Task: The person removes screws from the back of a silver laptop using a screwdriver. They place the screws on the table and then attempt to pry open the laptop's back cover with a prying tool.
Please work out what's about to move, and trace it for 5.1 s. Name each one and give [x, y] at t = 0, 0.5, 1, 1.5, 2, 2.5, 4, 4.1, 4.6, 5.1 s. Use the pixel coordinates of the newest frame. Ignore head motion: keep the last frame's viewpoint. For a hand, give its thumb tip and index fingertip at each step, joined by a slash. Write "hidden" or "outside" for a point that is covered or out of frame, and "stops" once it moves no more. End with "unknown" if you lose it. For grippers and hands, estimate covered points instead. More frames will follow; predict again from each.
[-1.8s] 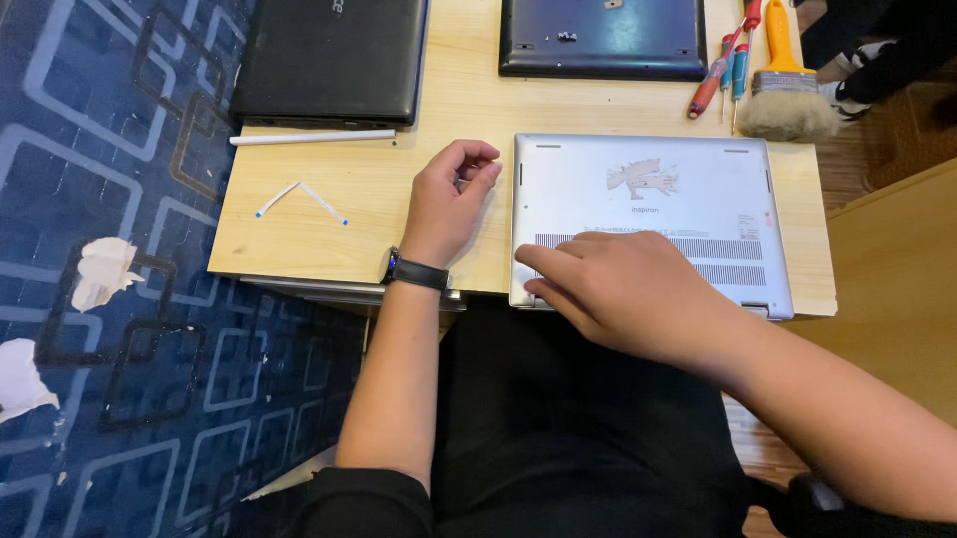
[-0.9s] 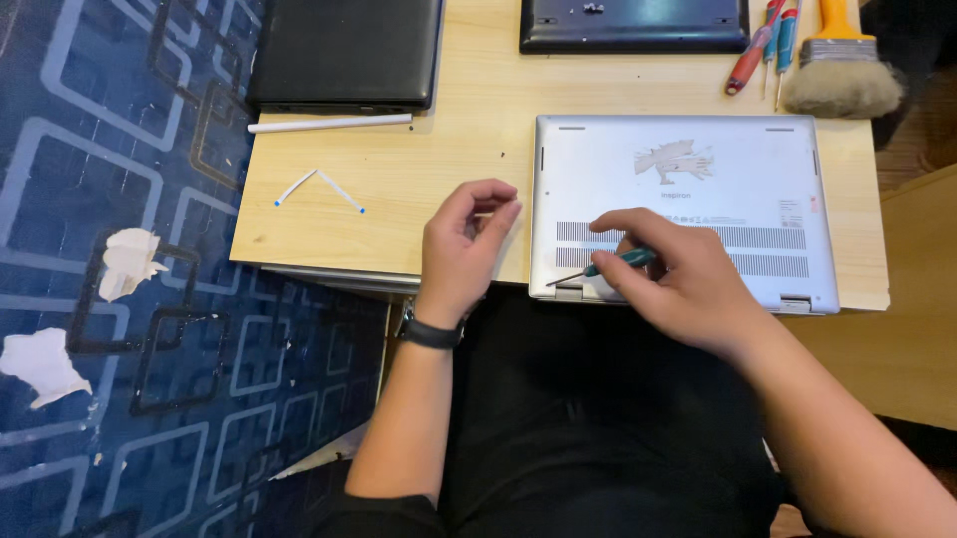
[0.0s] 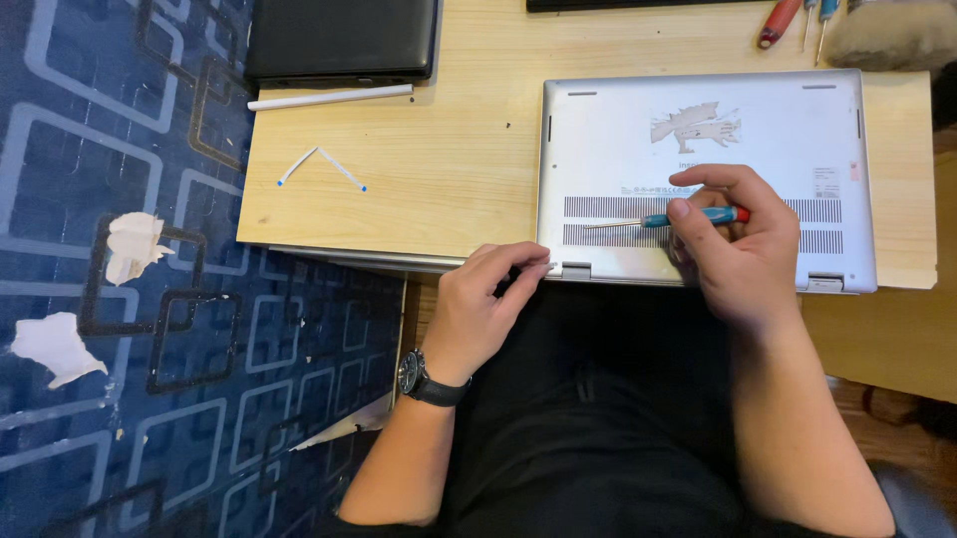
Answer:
teal precision screwdriver with red cap: [670, 220] [669, 219] [629, 248] [625, 248] [607, 253] [568, 249] hidden [569, 246] stops
small black screw: hidden [555, 263] [503, 170] [511, 175] [510, 175] [510, 179] hidden hidden hidden hidden
left hand: [541, 270]/[544, 256] [547, 259]/[542, 250] [494, 165]/[488, 163] [507, 167]/[498, 162] [502, 173]/[501, 172] stops
right hand: [671, 202]/[676, 187] [672, 203]/[677, 190] [624, 235]/[636, 232] [625, 236]/[642, 235] [607, 263]/[607, 255] [543, 261]/[591, 232] [557, 240]/[561, 210] [581, 265]/[548, 205] [557, 259]/[562, 215] [575, 266]/[536, 238]

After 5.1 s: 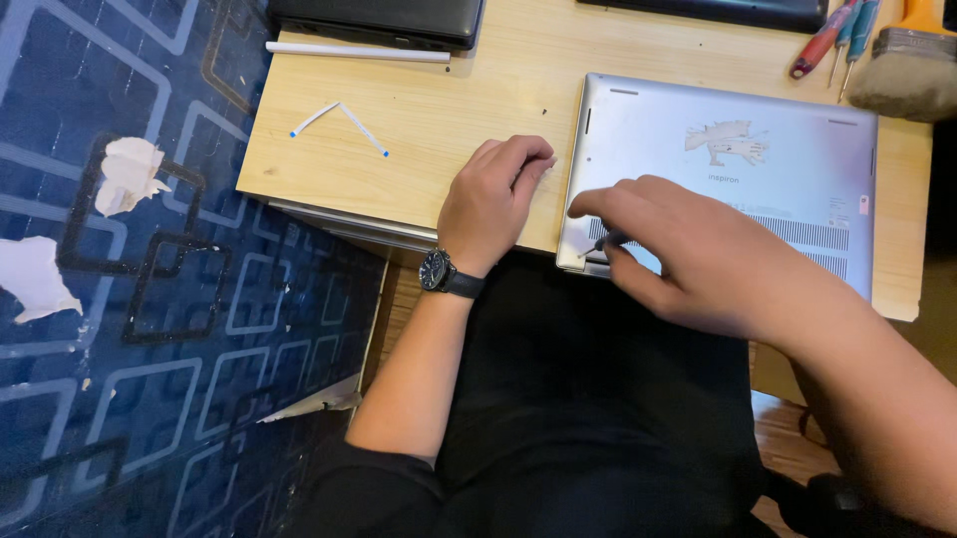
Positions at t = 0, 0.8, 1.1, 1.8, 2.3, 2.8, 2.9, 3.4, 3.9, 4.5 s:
teal precision screwdriver with red cap: [607, 242] [625, 240] [665, 225] [708, 192] [672, 235] [653, 238] [649, 239] [648, 253] [684, 157] [654, 140]
small black screw: hidden hidden hidden [591, 255] [559, 213] [535, 145] stops
left hand: [543, 163]/[544, 161] [547, 163]/[545, 160] [548, 168]/[548, 164] [579, 256]/[581, 233] [551, 211]/[519, 176] [528, 141]/[505, 117] [525, 141]/[501, 116] [522, 146]/[507, 124] [517, 130]/[515, 116] [522, 134]/[525, 125]
right hand: [616, 258]/[578, 224] [631, 258]/[592, 218] [670, 232]/[659, 197] [712, 190]/[728, 163] [674, 228]/[683, 195] [648, 232]/[659, 216] [652, 233]/[663, 218] [652, 252]/[656, 254] [652, 142]/[696, 154] [635, 135]/[668, 132]

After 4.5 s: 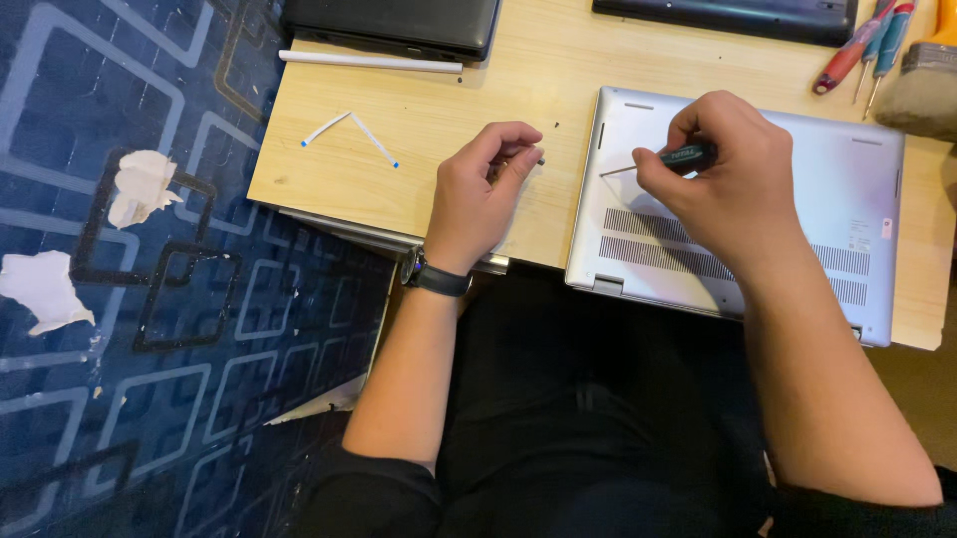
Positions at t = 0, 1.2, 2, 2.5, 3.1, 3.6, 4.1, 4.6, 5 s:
teal precision screwdriver with red cap: [668, 160] [635, 133] [617, 158] [639, 139] [637, 140] [641, 137] [622, 159] [633, 145] [660, 138]
left hand: [533, 152]/[537, 143] [542, 167]/[546, 158] stops
right hand: [649, 154]/[683, 153] [610, 135]/[655, 96] [627, 135]/[626, 101] [598, 152]/[625, 113] [640, 153]/[610, 108] [624, 136]/[640, 119] [630, 134]/[642, 130] [631, 160]/[629, 133] [672, 144]/[647, 106]

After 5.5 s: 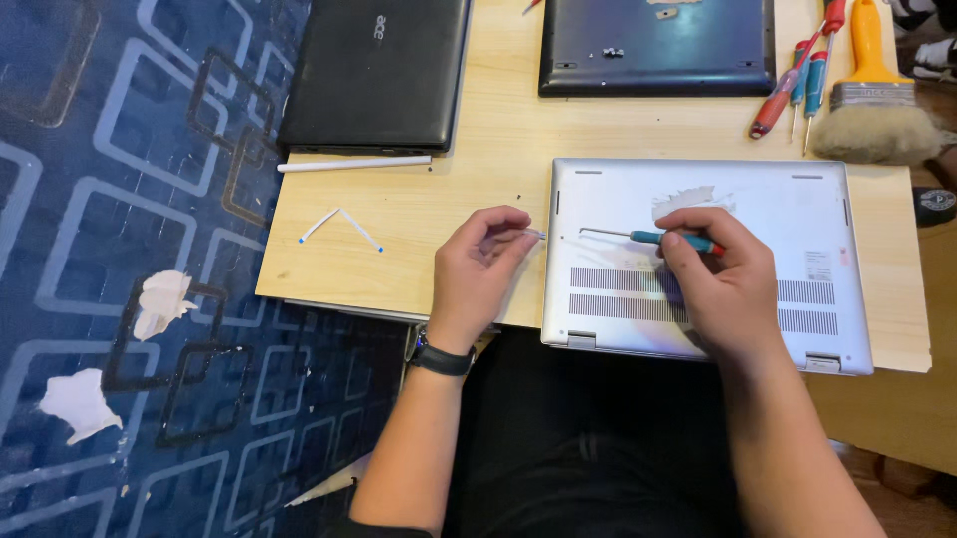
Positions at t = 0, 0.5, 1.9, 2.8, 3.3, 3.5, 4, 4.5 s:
teal precision screwdriver with red cap: [655, 238] [646, 245] [630, 122] [603, 124] [565, 127] [550, 130] [572, 104] outside
small black screw: [541, 238] [569, 239] hidden hidden hidden hidden hidden hidden
left hand: [534, 239]/[524, 221] [562, 242]/[548, 221] outside [525, 27]/[531, 12] [514, 25]/[520, 10] [513, 27]/[516, 7] [462, 9]/outside [494, 45]/[504, 29]
right hand: [669, 240]/[662, 229] [663, 248]/[655, 234] [613, 134]/[634, 126] [585, 138]/[602, 130] [554, 83]/[587, 112] [537, 125]/[542, 111] [562, 83]/[570, 99] outside

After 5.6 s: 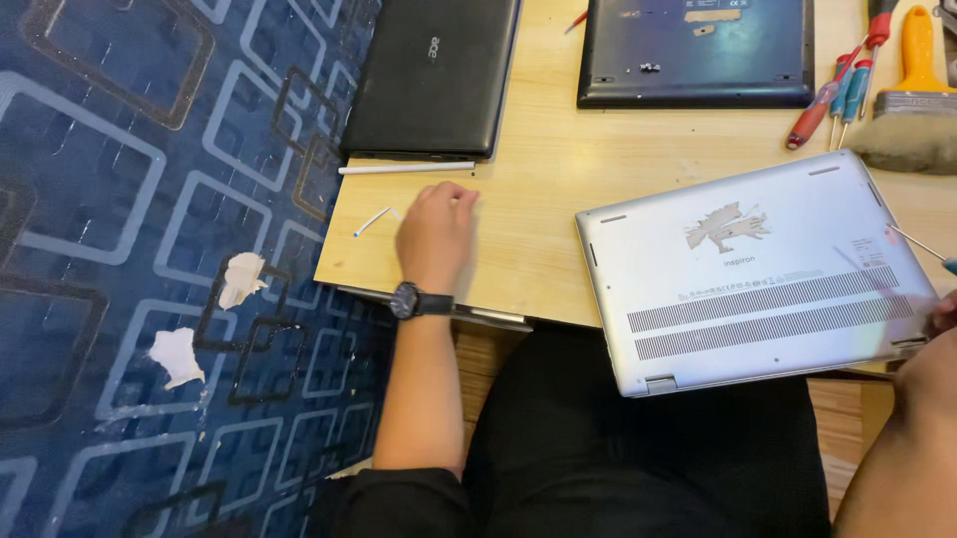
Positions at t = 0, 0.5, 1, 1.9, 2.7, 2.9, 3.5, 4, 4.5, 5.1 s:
silver Inspiron laptop: [752, 272] [752, 272] [754, 292] [666, 273] [666, 220] [667, 220] [662, 213] [662, 213] [657, 214] [665, 216]
teal precision screwdriver with red cap: [945, 262] [939, 223] [944, 279] outside [885, 371] [886, 373] [840, 336] [814, 321] [817, 321] [842, 342]
left hand: [469, 193]/[467, 205] [453, 181]/[422, 170] [696, 344]/[699, 225] [664, 433]/[618, 267] [650, 321]/[586, 255] [653, 319]/[587, 255] [778, 286]/[784, 234] [778, 286]/[783, 235] [777, 286]/[781, 235] [612, 235]/[619, 204]
right hand: [954, 303]/[941, 305] [943, 305]/[935, 300] [942, 263]/outside outside [853, 337]/[887, 368] [852, 336]/[882, 371] [846, 358]/[840, 327] [830, 346]/[830, 335] [828, 348]/[827, 325] [830, 336]/[836, 335]

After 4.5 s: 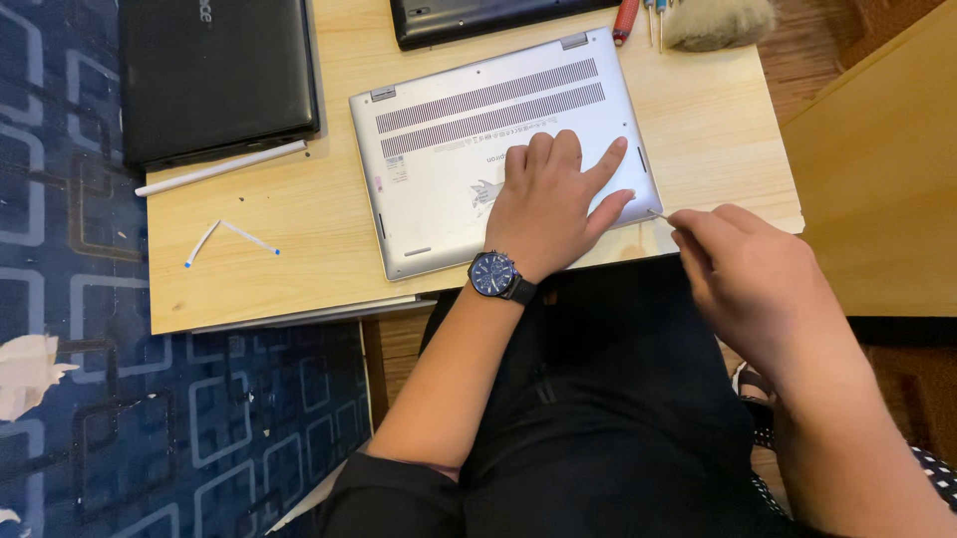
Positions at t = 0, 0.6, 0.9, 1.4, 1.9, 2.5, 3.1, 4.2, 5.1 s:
silver Inspiron laptop: [501, 151] [500, 152] [502, 149] [509, 155] [508, 156] [563, 198] [575, 189] [560, 190] [561, 196]
teal precision screwdriver with red cap: [665, 218] [688, 233] [616, 253] [604, 250] [674, 178] [722, 219] [493, 176] [457, 191] [462, 189]
left hand: [626, 194]/[617, 143] [452, 188]/[451, 152] [451, 283]/[405, 203] [474, 307]/[400, 215] [453, 263]/[382, 214] [480, 282]/[426, 211] [489, 257]/[447, 229] [485, 259]/[445, 231] [480, 260]/[445, 233]
right hand: [679, 242]/[675, 219] [677, 230]/[682, 228] [606, 248]/[610, 252] [596, 246]/[600, 245] [668, 174]/[670, 168] [713, 212]/[719, 208] [478, 182]/[496, 181] [442, 161]/[500, 169] [469, 182]/[497, 170]

